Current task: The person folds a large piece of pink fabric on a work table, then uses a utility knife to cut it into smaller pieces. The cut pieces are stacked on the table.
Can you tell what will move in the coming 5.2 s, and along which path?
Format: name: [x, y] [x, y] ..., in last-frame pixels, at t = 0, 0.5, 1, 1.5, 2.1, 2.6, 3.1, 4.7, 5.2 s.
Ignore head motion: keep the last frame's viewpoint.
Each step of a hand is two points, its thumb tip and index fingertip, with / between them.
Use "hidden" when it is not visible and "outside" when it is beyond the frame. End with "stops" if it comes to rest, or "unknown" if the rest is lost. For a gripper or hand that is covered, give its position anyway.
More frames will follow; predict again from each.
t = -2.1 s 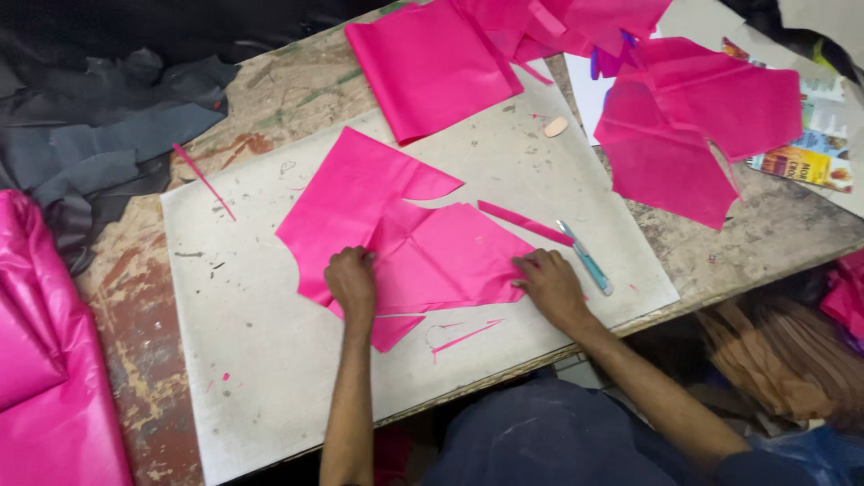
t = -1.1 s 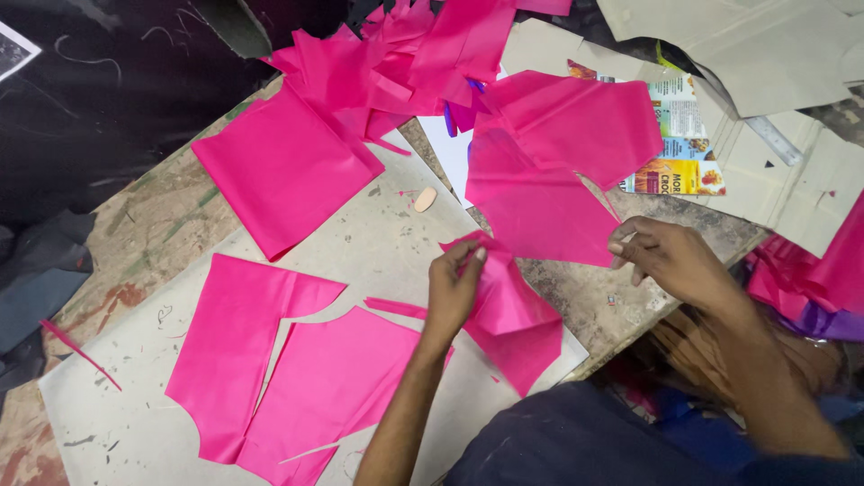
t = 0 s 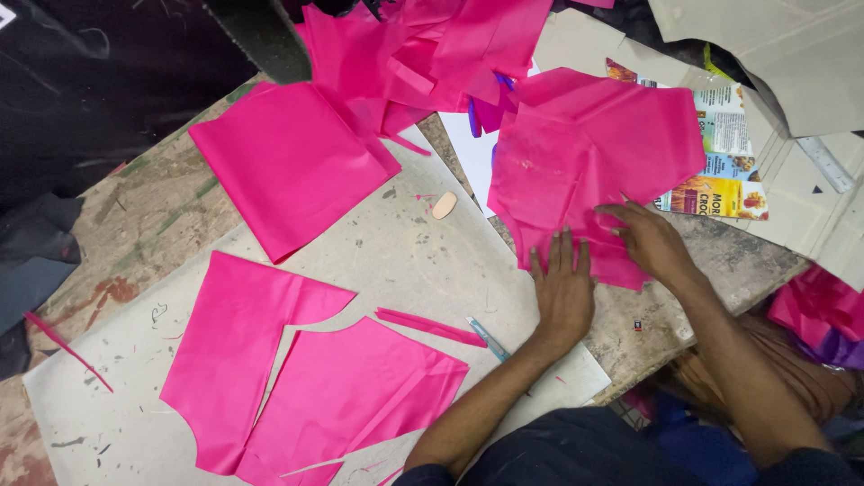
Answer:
pink cut fabric panel: [348, 392] [348, 392] [361, 368] [348, 395] [394, 381] [448, 425] [602, 187] [548, 201] [548, 201]
left hand: [594, 277]/[582, 238] [516, 283]/[521, 251] [306, 378]/[269, 372] [312, 360]/[298, 359] [376, 331]/[362, 328] [401, 344]/[410, 336] [523, 190]/[513, 184] unknown
right hand: [620, 234]/[600, 208] [611, 251]/[608, 220] [519, 373]/[499, 358] [472, 367]/[451, 346] [489, 356]/[459, 339] [539, 392]/[520, 372] [714, 336]/[706, 318] unknown

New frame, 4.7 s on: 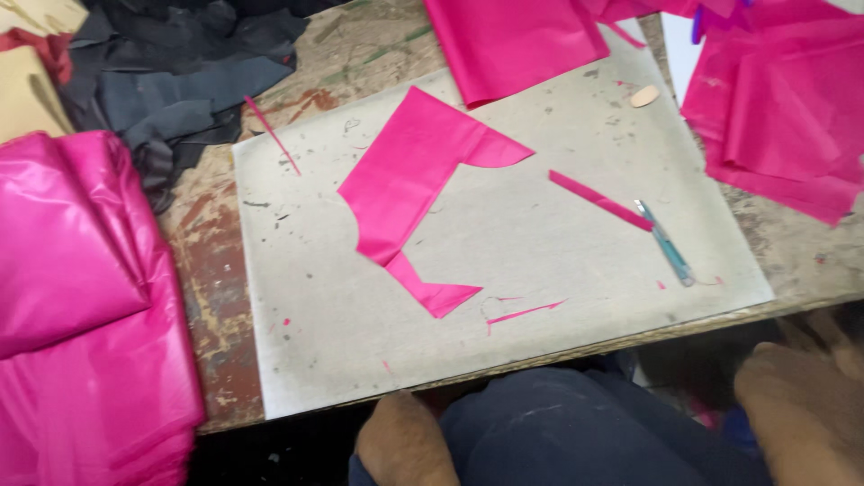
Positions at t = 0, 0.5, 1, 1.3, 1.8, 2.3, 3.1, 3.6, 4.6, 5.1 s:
irregular pink fabric offcut: [405, 169] [405, 169] [405, 169] [418, 188] [505, 82] outside hidden hidden hidden hidden
rectangular pink fabric sheet: [516, 38] [516, 38] [516, 38] [516, 38] [516, 38] [505, 21] [465, 202] [443, 209] [384, 241] [386, 241]

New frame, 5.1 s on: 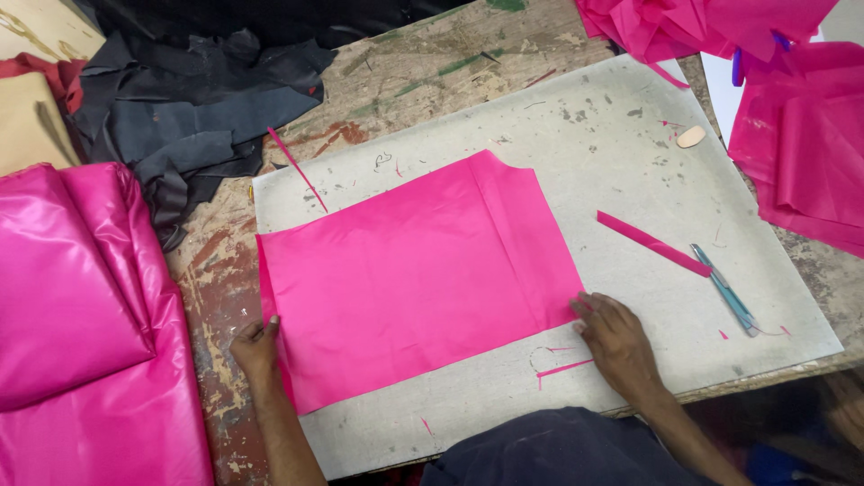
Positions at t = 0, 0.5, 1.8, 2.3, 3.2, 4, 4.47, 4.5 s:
rectangular pink fabric sheet: [419, 281] [421, 281] [498, 256] [490, 258] stops
left hand: [276, 313]/[269, 312] [273, 314]/[268, 313] [325, 284]/[323, 275] [379, 263]/[340, 241] [353, 263]/[326, 241] outside outside outside
right hand: [577, 328]/[574, 301] [581, 320]/[588, 289] [594, 337]/[596, 305] [598, 328]/[597, 299] [584, 334]/[584, 302] [844, 260]/[843, 227] [808, 239]/[809, 203] [805, 240]/[805, 205]

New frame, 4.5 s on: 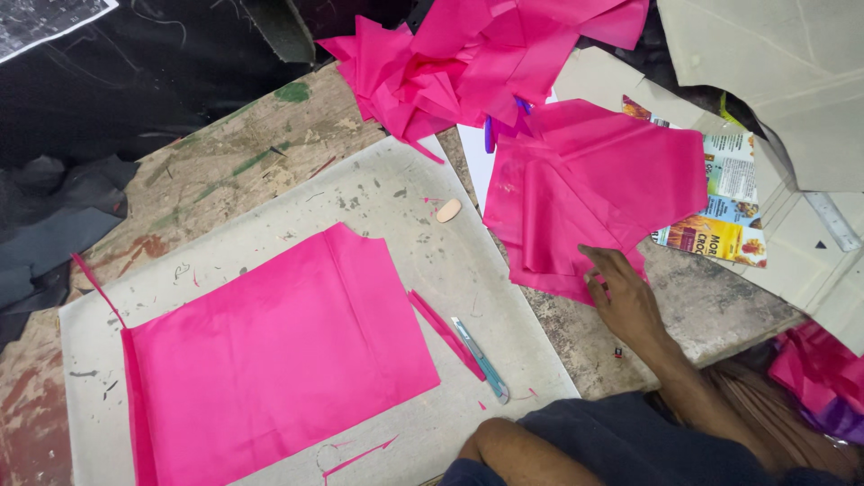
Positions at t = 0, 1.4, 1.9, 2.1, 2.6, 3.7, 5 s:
pink cut fabric panel: [570, 220] [570, 231] [465, 294] [420, 349] [389, 377] [396, 401] [363, 304]
left hand: outside/[854, 481] [528, 219]/[514, 213] [401, 314]/[398, 305] [375, 367]/[372, 360] [451, 367]/[399, 357] [325, 440]/[319, 429] [297, 254]/[295, 251]
right hand: [587, 279]/[581, 246] [618, 359]/[610, 344] [620, 348]/[612, 335] [599, 338]/[590, 326] [460, 357]/[447, 329] [499, 367]/[506, 332] [448, 347]/[455, 320]

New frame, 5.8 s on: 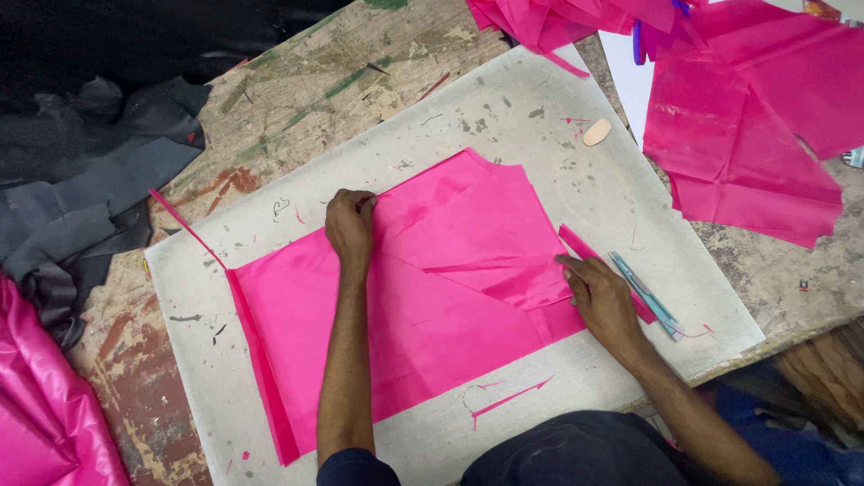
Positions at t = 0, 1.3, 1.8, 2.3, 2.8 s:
pink cut fabric panel: [475, 240] [483, 299] [471, 256] [473, 255] [470, 236]
left hand: [373, 199]/[370, 197] [398, 242]/[400, 231] [385, 216]/[385, 212] [382, 216]/[380, 217] [367, 213]/[355, 211]
right hand: [568, 274]/[560, 257] [550, 309]/[546, 295] [545, 298]/[555, 251] [551, 304]/[543, 290] [565, 276]/[554, 260]

